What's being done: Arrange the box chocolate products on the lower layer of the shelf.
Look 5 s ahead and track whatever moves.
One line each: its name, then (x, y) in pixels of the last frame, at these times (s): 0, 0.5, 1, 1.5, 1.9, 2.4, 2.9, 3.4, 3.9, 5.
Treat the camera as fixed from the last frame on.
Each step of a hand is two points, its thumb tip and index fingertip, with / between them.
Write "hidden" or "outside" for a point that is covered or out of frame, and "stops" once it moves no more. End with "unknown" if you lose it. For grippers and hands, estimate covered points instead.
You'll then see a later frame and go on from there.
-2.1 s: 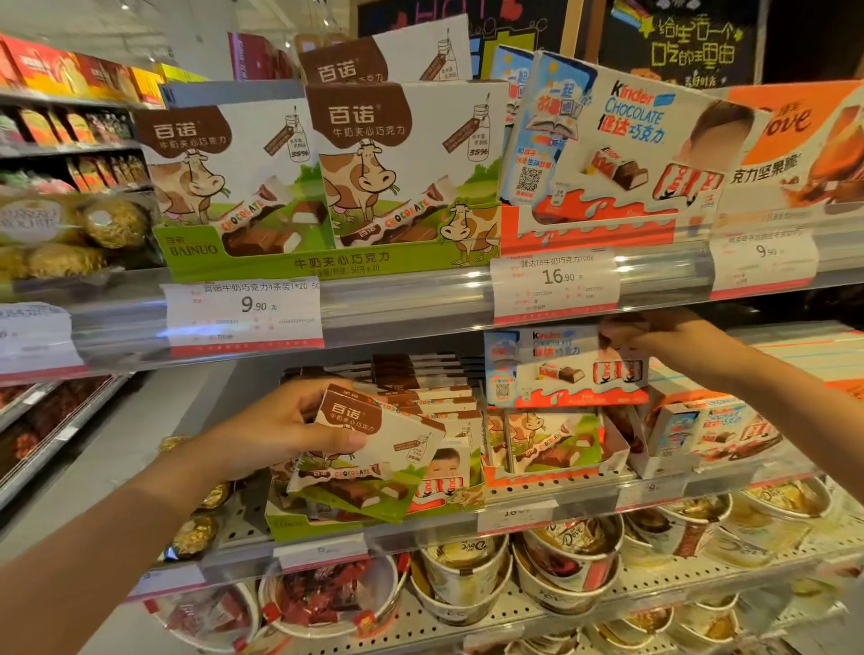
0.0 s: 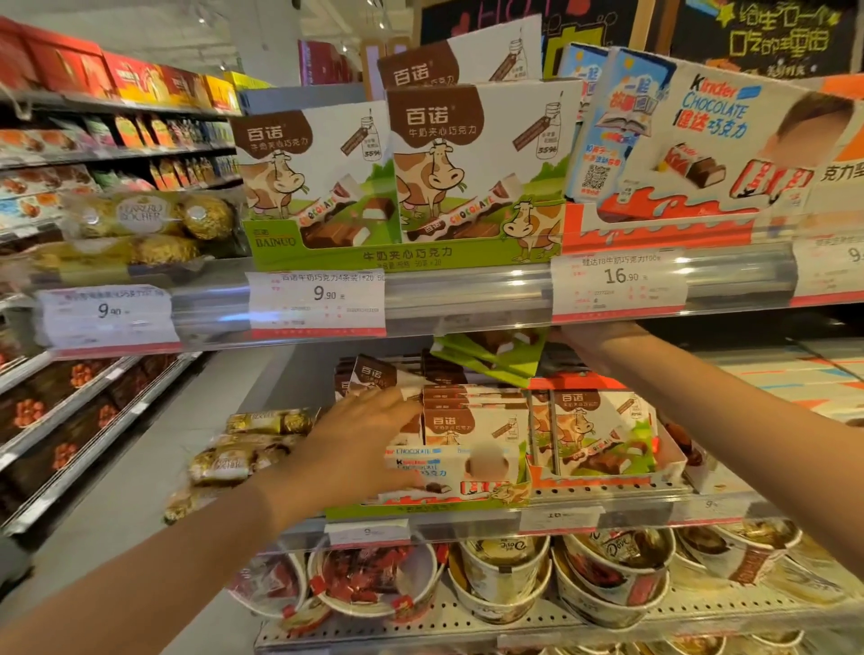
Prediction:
bunch of Bainuo cow-print chocolate boxes: hidden hidden (463, 363) (458, 392) (452, 396) hidden hidden hidden hidden hidden
Kinder chocolate box: (452, 473) (452, 473) (452, 473) (452, 473) (452, 473) (423, 481) (417, 482) (468, 449) (734, 391) (665, 355)
left hand: (434, 474)/(434, 389) (431, 482)/(439, 415) (431, 481)/(442, 417) (431, 480)/(442, 403) (426, 487)/(433, 363) (428, 482)/(440, 372) (431, 486)/(447, 376) (406, 383)/(449, 402) (544, 422)/(517, 399) (596, 416)/(554, 369)

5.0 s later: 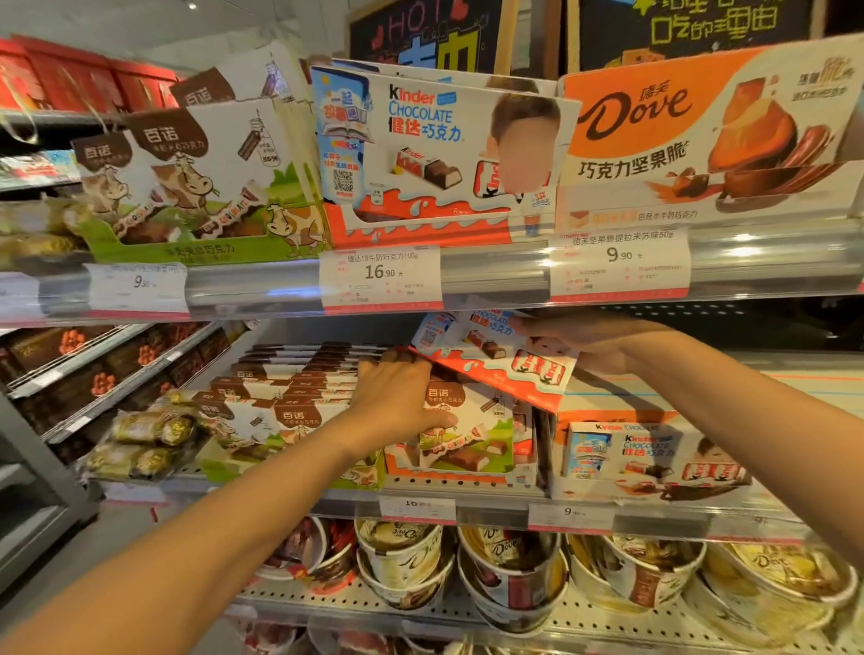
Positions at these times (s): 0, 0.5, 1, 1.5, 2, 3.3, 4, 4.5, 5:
Kinder chocolate box: (494, 354) (497, 353) (496, 377) (454, 345) (455, 348) hidden hidden hidden hidden
Bainuo cow-print chocolate box: (462, 427) (470, 429) (448, 433) (413, 407) (417, 411) (329, 441) (249, 446) stops
bunch of Bainuo cow-print chocolate boxes: hidden hidden hidden hidden hidden (445, 383) (401, 391) (286, 366) (232, 382)
left hand: (460, 412)/(436, 365) (462, 417)/(439, 368) (438, 441)/(435, 412) (396, 407)/(398, 367) (399, 406)/(407, 375) (341, 446)/(343, 355) (242, 457)/(278, 376) (218, 459)/(218, 442) (207, 445)/(196, 410)
right hand: (501, 323)/(498, 327) (503, 338)/(502, 340) (488, 353)/(501, 365) (453, 400)/(455, 391) (479, 377)/(492, 373) (431, 364)/(432, 331) (391, 373)/(390, 325) (293, 334)/(314, 322) (234, 374)/(230, 346)

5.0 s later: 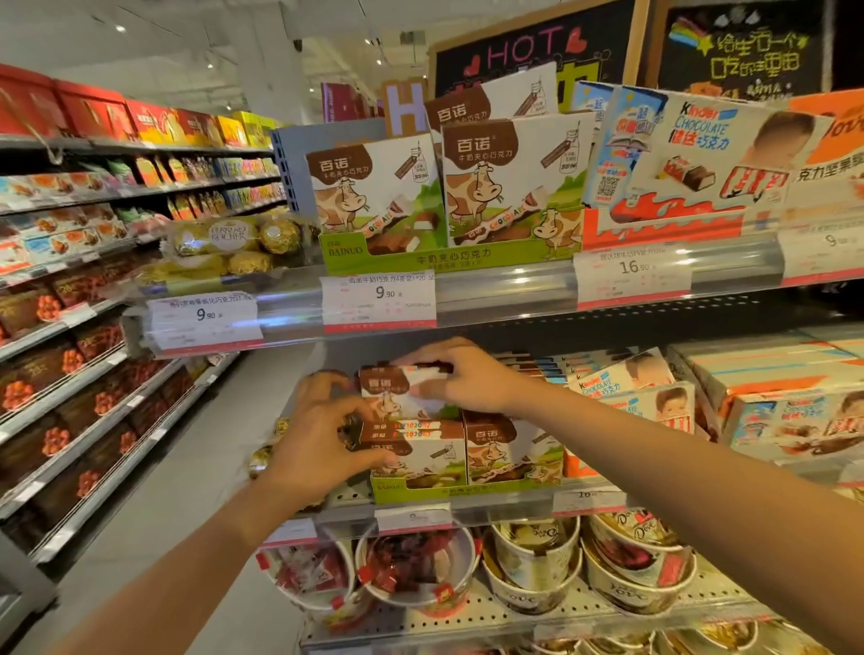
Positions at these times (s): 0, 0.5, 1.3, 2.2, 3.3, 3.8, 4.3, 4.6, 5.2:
Kinder chocolate box: (799, 421) (799, 421) (799, 421) (807, 407) (676, 390) (689, 326) (659, 347) (629, 373) (648, 363)
left hand: (392, 462)/(374, 427) (415, 458)/(404, 377) (693, 412)/(649, 379) (770, 402)/(737, 392) (585, 419)/(568, 407) (586, 419)/(580, 404) (608, 426)/(593, 394) (612, 424)/(591, 397) (644, 419)/(640, 389)
right hand: (413, 385)/(394, 359) (418, 399)/(394, 384) (775, 361)/(748, 332) (858, 392)/(842, 386) (703, 353)/(698, 357) (729, 292)/(727, 269) (676, 311)/(658, 306) (647, 342)/(638, 344) (758, 316)/(733, 312)

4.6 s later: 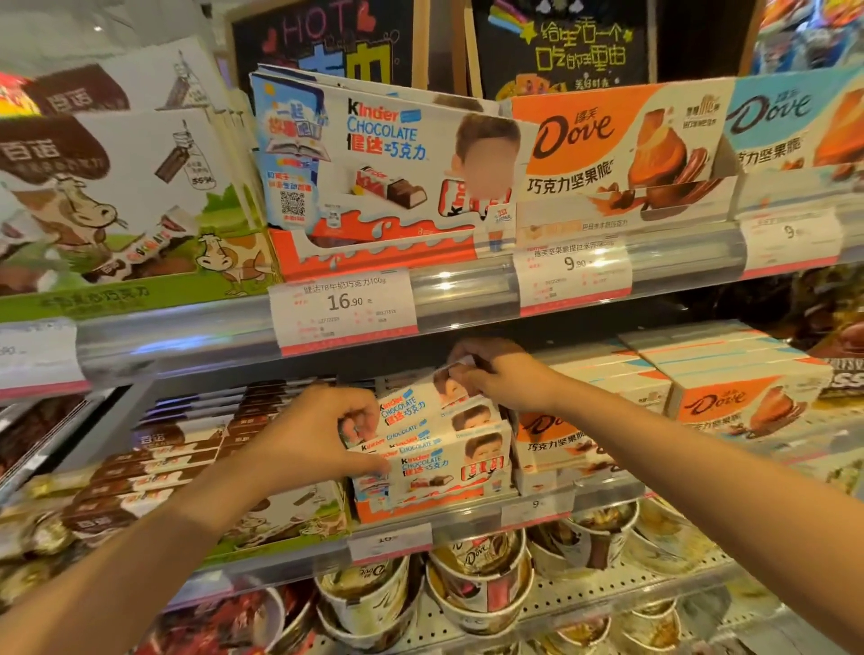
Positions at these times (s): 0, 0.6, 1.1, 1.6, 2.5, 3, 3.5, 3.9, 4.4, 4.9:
Kinder chocolate box: (421, 404) (440, 392) hidden hidden hidden hidden hidden hidden hidden hidden
blue Dove chocolate box: hidden hidden hidden hidden (586, 386) (578, 407) (631, 379) (619, 371) (584, 395) (584, 389)
orange Dove chocolate box: (747, 405) (747, 405) (747, 405) (747, 405) (750, 408) (748, 409) (740, 407) (744, 344) (609, 396) (610, 415)
orange Dove chocolate box: (583, 432) (583, 432) (583, 432) (583, 432) (583, 432) (580, 448) (635, 450) stops
left hand: (392, 468)/(372, 438) (432, 457)/(428, 423) (589, 429)/(572, 383) (591, 416)/(567, 386) (564, 419)/(552, 398) (554, 414)/(545, 393) (612, 382)/(570, 373) (592, 383)/(559, 358) (531, 411)/(514, 368) (567, 415)/(518, 375)
right hand: (447, 366)/(443, 367) (556, 333)/(533, 329) (745, 348)/(733, 347) (729, 360)/(722, 358) (746, 402)/(724, 367) (742, 401)/(722, 367) (741, 396)/(715, 360) (747, 325)/(714, 289) (603, 379)/(575, 356) (604, 413)/(560, 377)

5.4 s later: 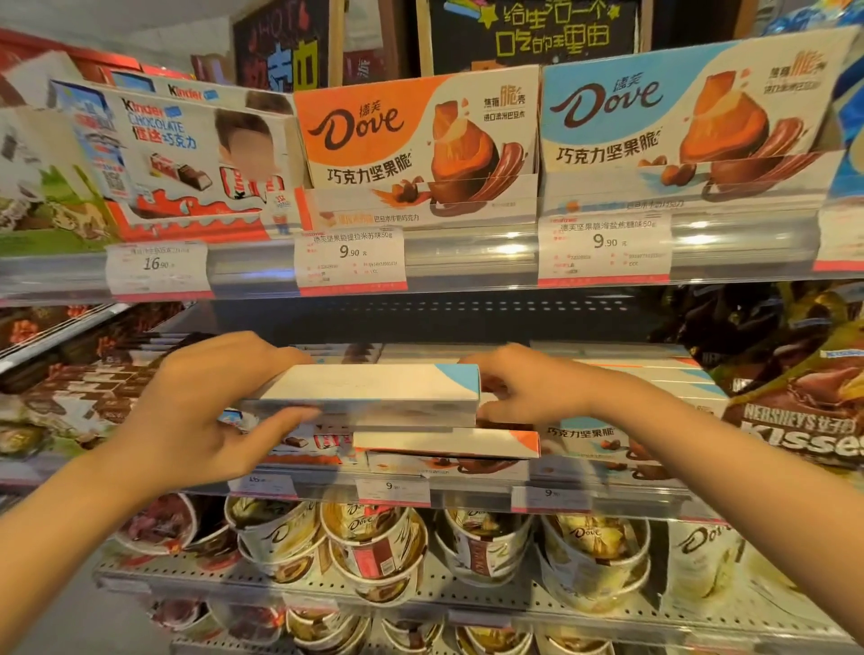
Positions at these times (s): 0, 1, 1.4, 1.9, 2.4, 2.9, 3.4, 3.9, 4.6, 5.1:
blue Dove chocolate box: (365, 392) (639, 388) (625, 407) (617, 441) (625, 448) stops
orange Dove chocolate box: (449, 402) (458, 382) hidden hidden hidden hidden hidden hidden hidden hidden
orange Dove chocolate box: (445, 448) (456, 425) (448, 441) stops
orange Dove chocolate box: hidden hidden hidden hidden hidden (609, 363) (601, 347) (518, 341) (441, 352) (454, 365)
left hand: (316, 410)/(322, 370) (447, 456)/(468, 391) (445, 429)/(462, 372) (457, 440)/(465, 382) (458, 441)/(468, 381) (457, 439)/(462, 378) (461, 436)/(465, 382) (452, 398)/(438, 324) (389, 351)/(396, 330) (399, 359)/(415, 331)
right hand: (475, 414)/(441, 386) (684, 389)/(657, 347) (664, 394)/(620, 351) (624, 416)/(608, 378) (605, 352)/(604, 353) (613, 368)/(604, 363) (626, 327)/(610, 312) (570, 339)/(558, 316) (517, 339)/(501, 295) (529, 352)/(506, 322)

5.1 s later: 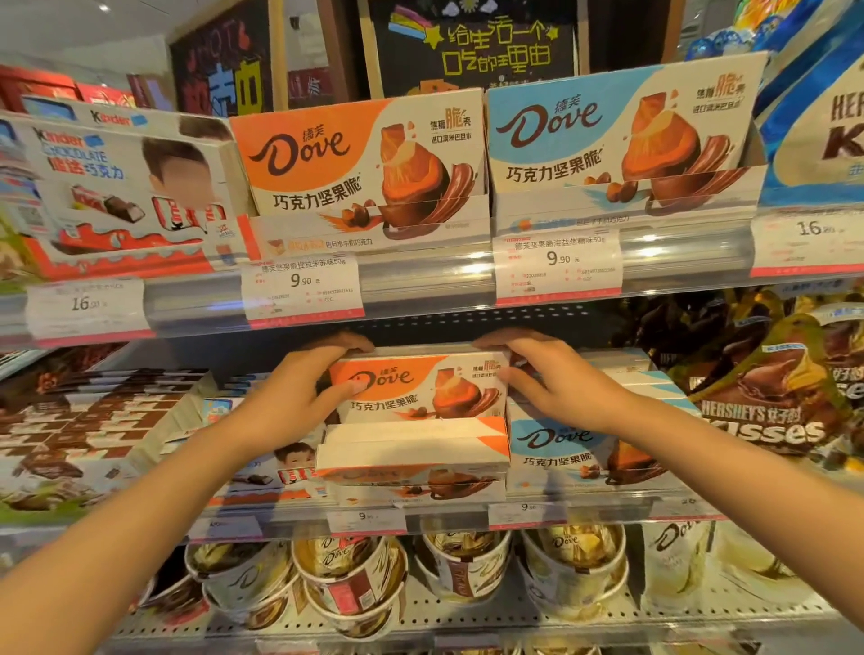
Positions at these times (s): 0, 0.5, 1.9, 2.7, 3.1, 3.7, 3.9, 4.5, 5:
blue Dove chocolate box: hidden hidden (473, 333) (582, 344) (589, 345) (574, 377) (573, 369) hidden hidden
left hand: (364, 383)/(378, 354) (367, 480)/(379, 389) (422, 441)/(408, 398) (523, 448)/(515, 392) (528, 446)/(518, 389) (523, 453)/(500, 340) (532, 451)/(525, 366) (573, 402)/(563, 358) (766, 378)/(745, 336)
right hand: (495, 367)/(470, 339) (489, 396)/(462, 385) (530, 311)/(518, 279) (639, 331)/(619, 306) (646, 326)/(614, 300) (618, 367)/(588, 346) (602, 377)/(587, 363) (662, 351)/(637, 332) outside

